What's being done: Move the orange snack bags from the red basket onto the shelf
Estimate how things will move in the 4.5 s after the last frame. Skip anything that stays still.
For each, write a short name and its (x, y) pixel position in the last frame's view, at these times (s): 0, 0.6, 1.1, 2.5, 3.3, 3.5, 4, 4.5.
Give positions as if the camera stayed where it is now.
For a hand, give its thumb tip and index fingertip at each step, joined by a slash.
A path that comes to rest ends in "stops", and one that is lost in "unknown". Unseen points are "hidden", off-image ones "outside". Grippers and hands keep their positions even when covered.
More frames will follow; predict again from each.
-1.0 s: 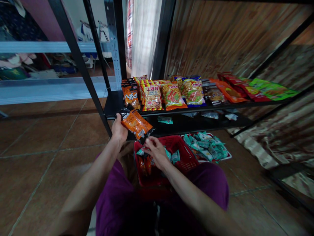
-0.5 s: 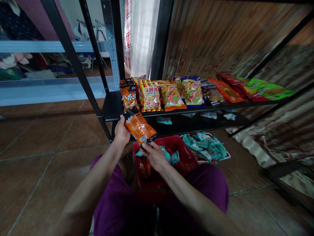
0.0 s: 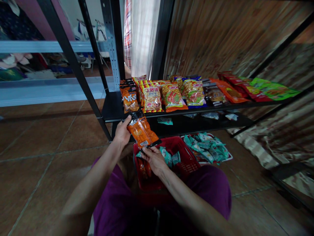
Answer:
orange and black snack bag: (142, 130) (143, 133) (145, 135) (143, 136) (146, 139) (146, 140) (145, 139) (142, 138)
left hand: (131, 115)/(132, 116) (133, 118)/(131, 118) (140, 119)/(139, 119) (132, 116)/(130, 121) (136, 120)/(133, 123) (137, 121)/(134, 124) (133, 128)/(132, 127) (129, 129)/(131, 126)
right hand: (143, 147)/(144, 147) (145, 150)/(146, 149) (147, 151)/(149, 151) (162, 142)/(159, 143) (165, 142)/(161, 141) (165, 139)/(163, 139) (163, 138)/(162, 138) (163, 143)/(159, 137)

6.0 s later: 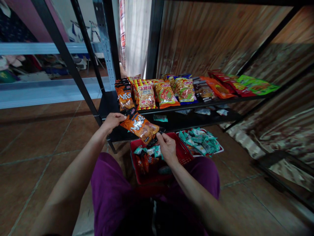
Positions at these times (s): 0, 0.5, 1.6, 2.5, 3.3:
orange and black snack bag: (141, 127) (139, 128) (134, 129) (134, 134) (130, 134)
right hand: (157, 134)/(159, 144) (153, 135)/(152, 141) (144, 142)/(146, 140) (143, 146)/(144, 147) (133, 127)/(131, 127)

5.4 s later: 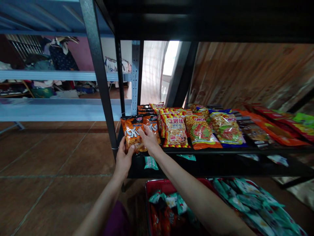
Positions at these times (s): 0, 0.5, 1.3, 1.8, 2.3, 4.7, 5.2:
orange and black snack bag: (134, 134) (130, 124) (130, 115) (131, 114) (132, 116) stops
left hand: (134, 144)/(127, 135) (130, 132)/(124, 125) (128, 120)/(125, 116) (129, 119)/(127, 116) (130, 118)/(126, 114) (127, 121)/(128, 117) (125, 121)/(126, 118)
right hand: (138, 129)/(140, 124) (134, 136)/(134, 124) (128, 123)/(132, 117) unknown

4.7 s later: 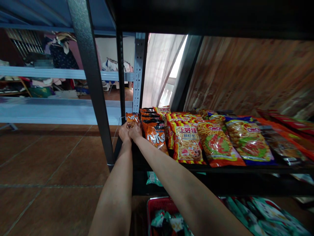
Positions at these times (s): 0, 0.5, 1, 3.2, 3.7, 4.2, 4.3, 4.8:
left hand: (127, 126)/(128, 122) (125, 127)/(126, 123) (130, 148)/(133, 143) (167, 226)/(166, 226) outside/(183, 229) outside/(190, 234) outside/(191, 234) outside

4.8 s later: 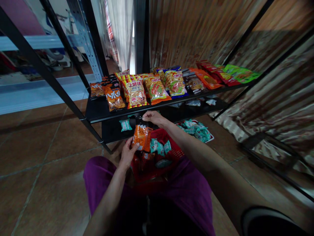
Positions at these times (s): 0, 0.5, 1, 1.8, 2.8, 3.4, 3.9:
orange and black snack bag: (142, 136) (140, 135) (139, 137) (135, 134) stops
left hand: (139, 143)/(136, 136) (133, 143)/(133, 138) (135, 144)/(135, 140) (131, 141)/(131, 139) (134, 139)/(132, 137) (131, 137)/(129, 135) (130, 135)/(129, 136)
right hand: (142, 120)/(144, 119) (139, 117)/(140, 117) (134, 117)/(137, 120) (137, 118)/(141, 119) (142, 141)/(145, 140) stops

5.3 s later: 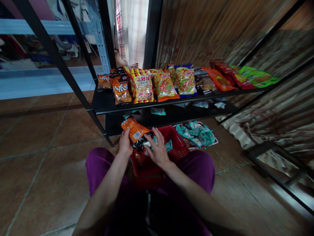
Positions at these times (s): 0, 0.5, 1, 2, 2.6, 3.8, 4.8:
orange and black snack bag: (136, 131) (138, 133) (146, 131) (145, 137) (143, 138) (144, 139) (145, 136)
left hand: (129, 127)/(130, 128) (132, 129)/(134, 130) (137, 132)/(134, 130) (129, 126)/(127, 128) (130, 121)/(128, 126) (139, 120)/(137, 125) (144, 117)/(141, 121)
right hand: (148, 145)/(144, 137) (150, 144)/(143, 139) (156, 137)/(154, 135) (153, 147)/(155, 149) (150, 151)/(155, 154) (151, 152)/(153, 154) (157, 147)/(157, 140)

